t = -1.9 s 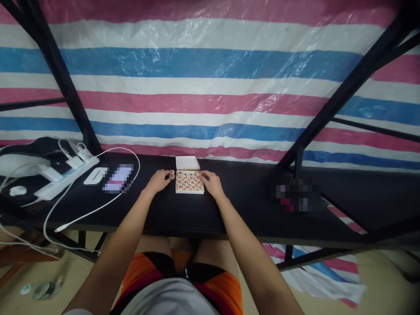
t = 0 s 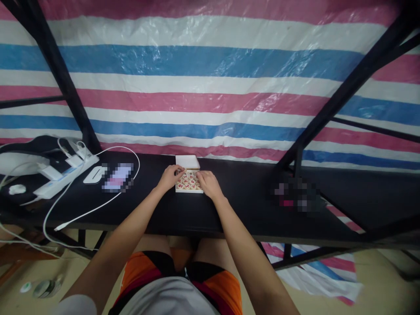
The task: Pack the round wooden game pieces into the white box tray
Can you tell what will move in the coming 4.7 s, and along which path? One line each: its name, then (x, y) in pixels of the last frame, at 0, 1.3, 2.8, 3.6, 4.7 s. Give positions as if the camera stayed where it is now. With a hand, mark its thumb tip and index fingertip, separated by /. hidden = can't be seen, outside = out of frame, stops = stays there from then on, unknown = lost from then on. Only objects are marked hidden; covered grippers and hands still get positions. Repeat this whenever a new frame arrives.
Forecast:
left hand: (184, 172)/(184, 172) (171, 175)/(173, 173) (173, 170)/(175, 172) (174, 170)/(176, 170) (179, 168)/(181, 171)
right hand: (198, 174)/(194, 176) (205, 176)/(199, 175) (204, 175)/(199, 174) (203, 175)/(199, 175) (201, 168)/(200, 166)

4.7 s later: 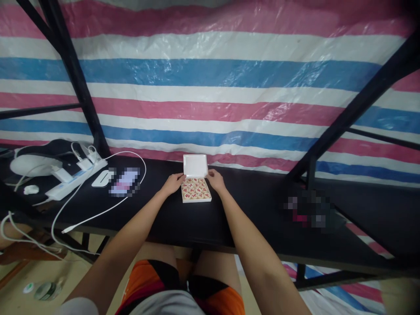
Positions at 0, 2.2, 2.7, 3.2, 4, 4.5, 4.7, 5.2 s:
white box tray with game pieces: (196, 190) hidden hidden hidden hidden hidden (192, 182) hidden
printed yellow box lid with white inside: (195, 165) (195, 189) (195, 187) (196, 189) (192, 184) (193, 181) (192, 189) (195, 176)
right hand: (207, 176)/(206, 174) (200, 190)/(200, 184) (200, 189)/(200, 184) (205, 182)/(206, 181) (200, 182)/(202, 177) (200, 188)/(199, 180) stops

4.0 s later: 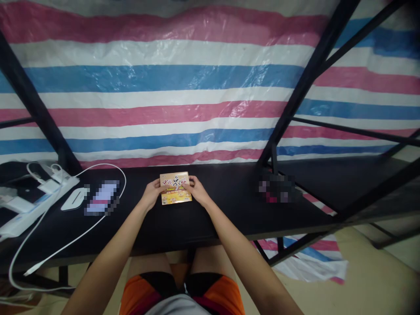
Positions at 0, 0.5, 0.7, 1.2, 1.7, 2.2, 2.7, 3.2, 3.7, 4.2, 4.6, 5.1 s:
white box tray with game pieces: hidden hidden (175, 185) hidden hidden hidden (182, 179) (177, 178) hidden hidden hidden (179, 195)
printed yellow box lid with white inside: (175, 187) (176, 184) (175, 192) (177, 179) (175, 180) (175, 176) (194, 172) (164, 177) (183, 180) (180, 189) (179, 194) (177, 164)
left hand: (171, 183)/(167, 178) (170, 192)/(169, 185) (168, 189)/(170, 182) (171, 188)/(169, 182) (171, 186)/(172, 181) (179, 190)/(177, 177) (174, 186)/(169, 171) (173, 185)/(171, 181) (184, 197)/(185, 184) (172, 188)/(166, 183) (171, 188)/(169, 188) (164, 165)/(162, 158)
right hand: (182, 183)/(184, 178) (183, 190)/(182, 182) (186, 188)/(181, 182) (185, 188)/(184, 183) (184, 185)/(183, 182) (177, 189)/(177, 177) (192, 182)/(188, 180) (188, 181)/(190, 175) (183, 183)/(182, 179) (186, 186)/(187, 181) (185, 187)/(186, 184) (189, 166)/(190, 157)

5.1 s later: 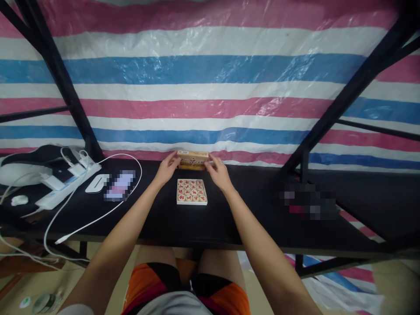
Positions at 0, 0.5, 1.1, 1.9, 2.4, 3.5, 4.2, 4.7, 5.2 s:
printed yellow box lid with white inside: (193, 160) (190, 171) stops
left hand: (180, 160)/(178, 153) (180, 175)/(180, 181) (178, 182)/(179, 178) stops
right hand: (206, 164)/(207, 154) (204, 174)/(200, 174) (205, 181)/(199, 178) (204, 182)/(200, 178) (203, 185)/(196, 182) unknown

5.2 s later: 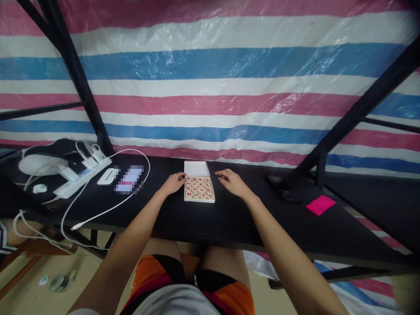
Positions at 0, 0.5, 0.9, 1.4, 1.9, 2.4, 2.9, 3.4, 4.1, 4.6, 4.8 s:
round wooden game piece: hidden hidden hidden hidden hidden (206, 181) (206, 181) (206, 181) (217, 179) (213, 182) (212, 182)
right hand: (222, 178)/(216, 174) (208, 181)/(205, 180) (211, 182)/(206, 178) (208, 179)/(203, 176) (207, 179)/(203, 173) (212, 176)/(212, 174) (214, 182)/(210, 179) (205, 183)/(205, 179) (216, 180)/(217, 180) (212, 180)/(211, 181) (210, 181)/(209, 181)

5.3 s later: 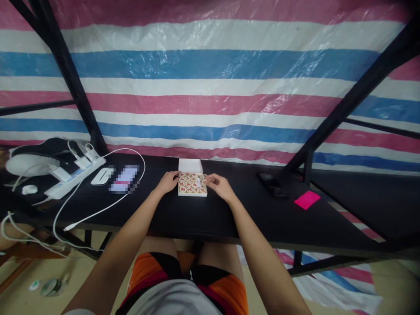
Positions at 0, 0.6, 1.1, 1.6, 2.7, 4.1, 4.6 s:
round wooden game piece: (203, 190) (203, 190) (203, 190) (213, 186) (210, 190) stops
pink sticky note pad: (307, 199) (307, 199) (307, 199) (307, 199) (307, 196) (304, 198) (320, 191)
right hand: (206, 181)/(207, 181) (210, 184)/(211, 186) (201, 190)/(201, 190) (210, 185)/(213, 186) (287, 187)/(304, 185) (300, 188)/(308, 196) (325, 189)/(327, 191)

